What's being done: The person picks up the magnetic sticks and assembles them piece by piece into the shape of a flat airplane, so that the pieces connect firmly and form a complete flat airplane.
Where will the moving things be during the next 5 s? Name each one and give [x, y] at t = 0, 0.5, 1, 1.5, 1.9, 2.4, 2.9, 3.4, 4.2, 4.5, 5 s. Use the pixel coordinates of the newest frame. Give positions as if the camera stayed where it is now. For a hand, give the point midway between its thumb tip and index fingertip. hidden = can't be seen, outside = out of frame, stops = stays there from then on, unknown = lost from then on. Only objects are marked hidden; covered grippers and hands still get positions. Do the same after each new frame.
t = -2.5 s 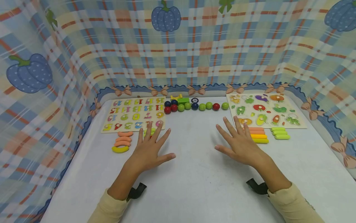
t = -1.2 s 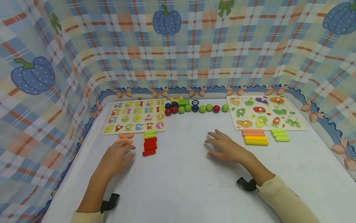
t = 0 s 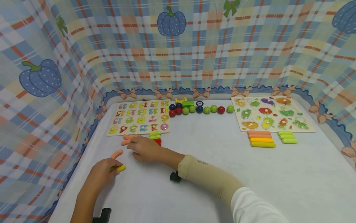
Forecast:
yellow curved magnetic stick: [119, 168] [120, 180] [131, 196] [152, 189] [173, 166] [175, 159] [179, 154] [176, 146] [173, 147] stops
pink curved magnetic stick: [116, 154] [114, 165] [129, 178] [170, 172] [186, 149] [187, 139] [183, 136] [179, 136] [174, 137] [179, 136] [177, 138]
left hand: [124, 169] [123, 180] [135, 195] [155, 188] [174, 167] [179, 153] [179, 155] [183, 156] stops
right hand: [132, 151] [119, 166] [131, 177] [170, 170] [186, 148] [189, 139] [183, 136] [179, 135] [174, 136] [177, 131] [177, 138]

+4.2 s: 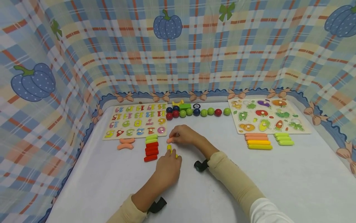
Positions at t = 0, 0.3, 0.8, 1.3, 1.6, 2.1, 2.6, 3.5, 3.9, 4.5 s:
yellow curved magnetic stick: [170, 151] [170, 151] [170, 150] [169, 149] [169, 149] [169, 149] [176, 157] stops
left hand: [182, 163] [182, 162] [182, 161] [179, 161] stops
right hand: [172, 139] [175, 134] [174, 141] [172, 138] [173, 139] [173, 139] [173, 140] [165, 135] [156, 135] [165, 134]

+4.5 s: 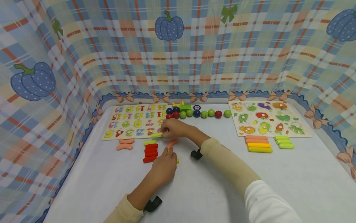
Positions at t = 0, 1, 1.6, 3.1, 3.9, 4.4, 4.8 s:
yellow curved magnetic stick: [177, 160] [178, 160] [177, 160] hidden [169, 156] stops
short lime green magnetic stick: [157, 135] [184, 139] stops
dark blue magnetic ball: [197, 113] [197, 113] hidden [193, 136] [194, 138] stops
right hand: [165, 135] [189, 139] [192, 121] [190, 140] [176, 136] [154, 140] [155, 141]

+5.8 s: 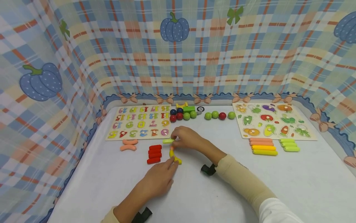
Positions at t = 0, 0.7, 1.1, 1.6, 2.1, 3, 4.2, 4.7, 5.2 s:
yellow curved magnetic stick: [174, 158] [180, 162] stops
short lime green magnetic stick: [169, 141] [193, 160] [193, 160] [192, 162] stops
red magnetic ball: [173, 118] [173, 118] [173, 118] [173, 118] [173, 118] [173, 118] [173, 118] [173, 122] [173, 127]
red magnetic ball: [180, 116] [180, 116] [180, 116] [180, 116] [180, 116] [180, 116] [180, 116] [180, 121] [184, 126]
left hand: [178, 171] [183, 162] [184, 162] stops
right hand: [173, 142] [199, 160] [198, 160] [197, 162] [194, 163] [192, 164] [180, 111] stops

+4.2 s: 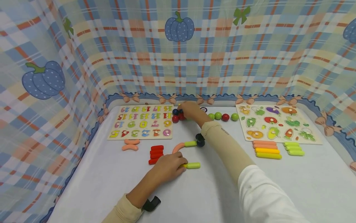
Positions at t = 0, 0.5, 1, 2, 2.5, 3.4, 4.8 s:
yellow curved magnetic stick: [185, 165] [185, 165] [185, 165] [185, 165] [185, 166] [185, 166] [176, 157]
dark blue magnetic ball: [181, 111] [181, 111] [184, 109] [205, 163] [204, 163] [204, 165] [205, 167]
red magnetic ball: [175, 119] [175, 123] [176, 128] stops
red magnetic ball: [182, 117] [183, 121] [188, 128] stops
right hand: [182, 112] [182, 113] [183, 111] [202, 165] [199, 168] [200, 168] [165, 143]

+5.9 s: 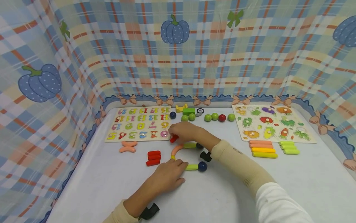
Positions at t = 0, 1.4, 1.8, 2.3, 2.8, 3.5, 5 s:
dark blue magnetic ball: [172, 115] [172, 115] [172, 115] [172, 116] [177, 114] [198, 128] [199, 128]
short red magnetic stick: [175, 138] [199, 138] stops
right hand: [177, 139] [195, 127] [175, 118] [172, 122] [176, 117] [195, 132] [197, 127]

